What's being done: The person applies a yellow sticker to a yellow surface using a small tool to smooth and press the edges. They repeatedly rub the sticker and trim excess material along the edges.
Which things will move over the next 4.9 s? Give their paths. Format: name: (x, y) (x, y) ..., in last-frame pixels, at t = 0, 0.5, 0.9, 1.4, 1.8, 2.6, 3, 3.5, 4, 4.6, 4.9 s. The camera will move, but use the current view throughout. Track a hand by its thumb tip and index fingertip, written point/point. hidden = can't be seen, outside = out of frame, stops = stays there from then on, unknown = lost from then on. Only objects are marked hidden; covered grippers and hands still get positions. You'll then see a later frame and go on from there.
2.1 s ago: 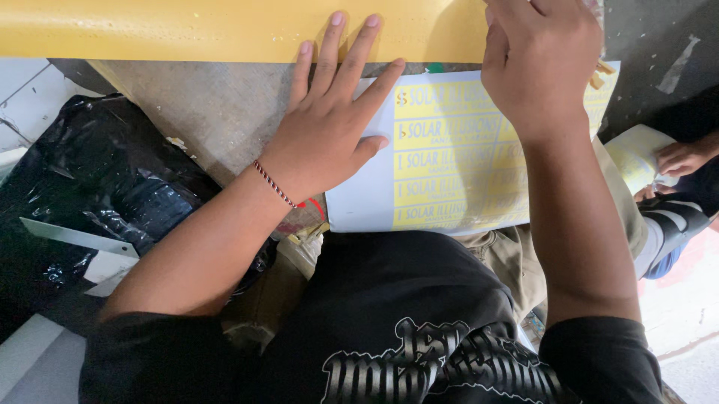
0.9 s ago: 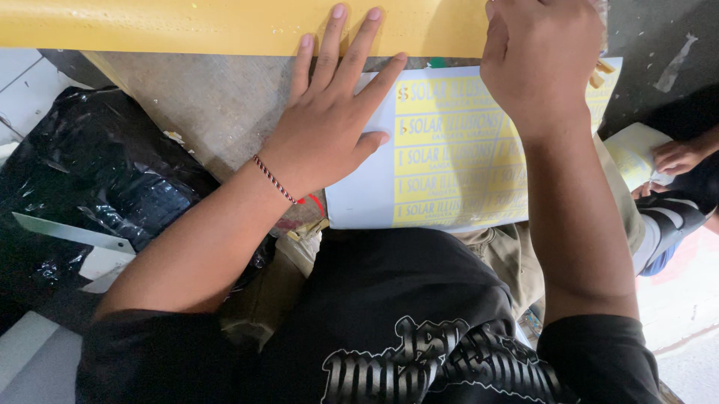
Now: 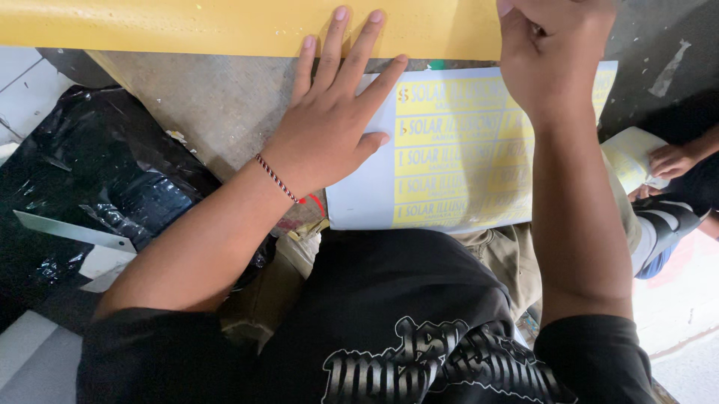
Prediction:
small metal craft knife: (539, 30) (496, 123) (471, 143) (456, 144) (452, 142) (450, 142) (451, 145) (451, 144) (452, 144) (469, 137) (501, 141)
left hand: (382, 140)/(402, 62) (380, 137)/(397, 69) (374, 128)/(406, 104) (380, 135)/(391, 116) (378, 136)/(383, 126) (379, 138)/(384, 130) (378, 141)/(380, 133) (378, 139)/(382, 134) (388, 136)/(395, 130) (395, 143)/(396, 133) (388, 140)/(402, 120)
right hand: (514, 1)/(517, 13) (481, 118)/(487, 107) (458, 149)/(443, 132) (447, 151)/(429, 136) (449, 156)/(426, 136) (448, 158)/(426, 138) (447, 160)/(425, 138) (449, 158)/(426, 139) (447, 160)/(426, 139) (488, 162)/(464, 136) (510, 159)/(501, 141)

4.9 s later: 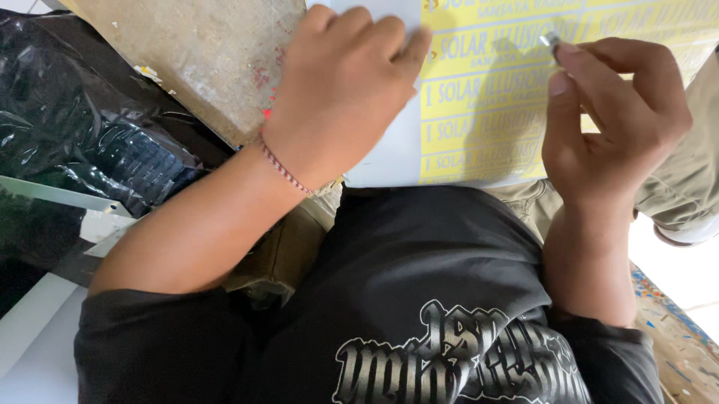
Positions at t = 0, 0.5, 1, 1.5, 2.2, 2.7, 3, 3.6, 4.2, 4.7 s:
small metal craft knife: (565, 63) (582, 81) (525, 97) (471, 116) (485, 108) (492, 108) (493, 106) (490, 106) outside outside
left hand: (399, 70)/(419, 38) (394, 74)/(420, 48) (385, 69)/(411, 27) (394, 68)/(414, 15) (394, 69)/(415, 15) (395, 70)/(415, 13) (396, 70)/(415, 13) (397, 69)/(420, 10) (397, 68)/outside (393, 63)/outside
right hand: (576, 89)/(566, 62) (570, 82)/(575, 59) (506, 97)/(513, 62) (442, 109)/(433, 56) (454, 100)/(440, 60) (457, 96)/(432, 58) (457, 97)/(434, 57) (442, 99)/(429, 53) outside outside

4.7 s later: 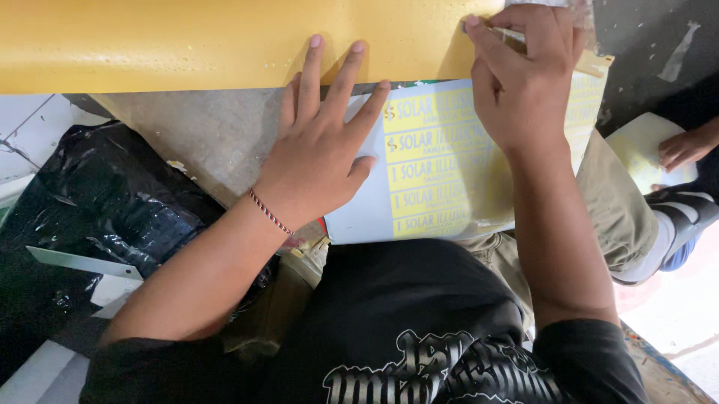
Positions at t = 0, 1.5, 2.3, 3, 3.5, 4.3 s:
left hand: (367, 160)/(387, 88) (450, 135)/(437, 56) (440, 133)/(438, 53) stops
right hand: (499, 61)/(471, 31) (488, 50)/(473, 31) (484, 55)/(461, 32) (486, 50)/(461, 31) (485, 52)/(462, 31) (479, 51)/(457, 26)

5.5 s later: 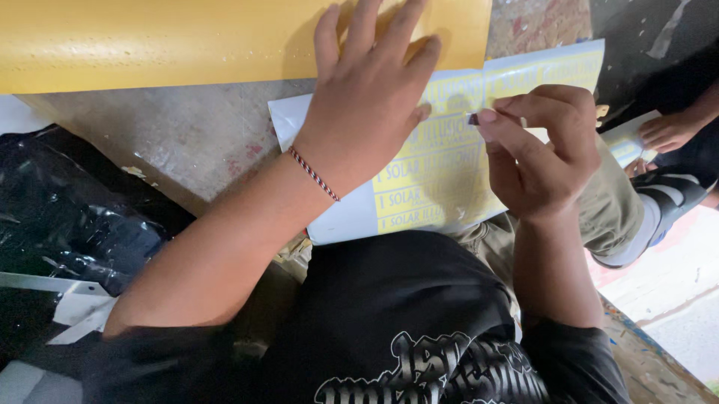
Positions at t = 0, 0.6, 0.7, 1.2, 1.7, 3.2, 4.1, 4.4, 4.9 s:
small metal craft knife: (522, 118) (467, 132) (461, 131) (457, 134) (453, 135) (500, 133) (506, 141) (469, 155) (488, 138)
left hand: (423, 110)/(436, 40) (371, 126)/(362, 103) (363, 118)/(363, 100) (376, 105)/(385, 83) (374, 105)/(381, 84) (387, 113)/(388, 82) (393, 122)/(390, 88) (397, 103)/(391, 83) (435, 88)/(427, 61)
right hand: (480, 114)/(483, 112) (434, 149)/(420, 141) (432, 151)/(415, 142) (433, 150)/(408, 139) (426, 153)/(403, 138) (482, 145)/(475, 136) (480, 148)/(475, 136) (449, 160)/(436, 153) (478, 136)/(473, 120)

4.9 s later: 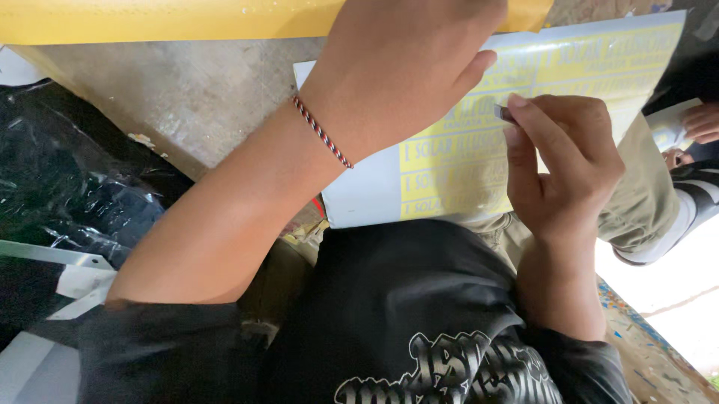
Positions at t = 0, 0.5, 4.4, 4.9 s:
small metal craft knife: (534, 121) outside hidden hidden
left hand: (479, 61)/(473, 29) (469, 71)/outside (458, 52)/outside (459, 58)/outside
right hand: (521, 118)/(519, 100) (575, 19)/outside unknown

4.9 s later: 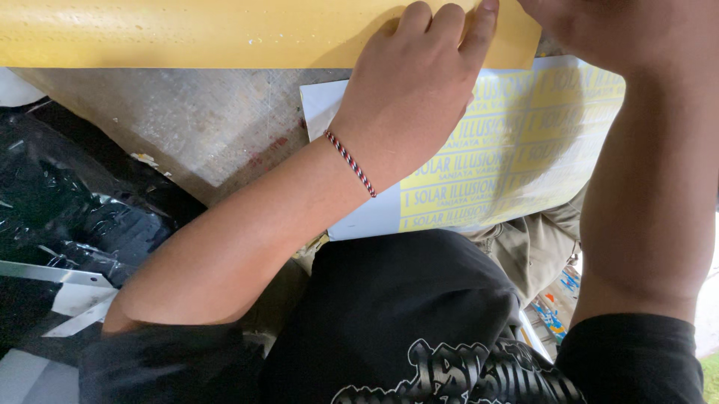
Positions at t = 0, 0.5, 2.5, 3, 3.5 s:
small metal craft knife: hidden (532, 103) (459, 130) (459, 129) (482, 118)
left hand: (456, 75)/outside (448, 58)/(437, 60) unknown

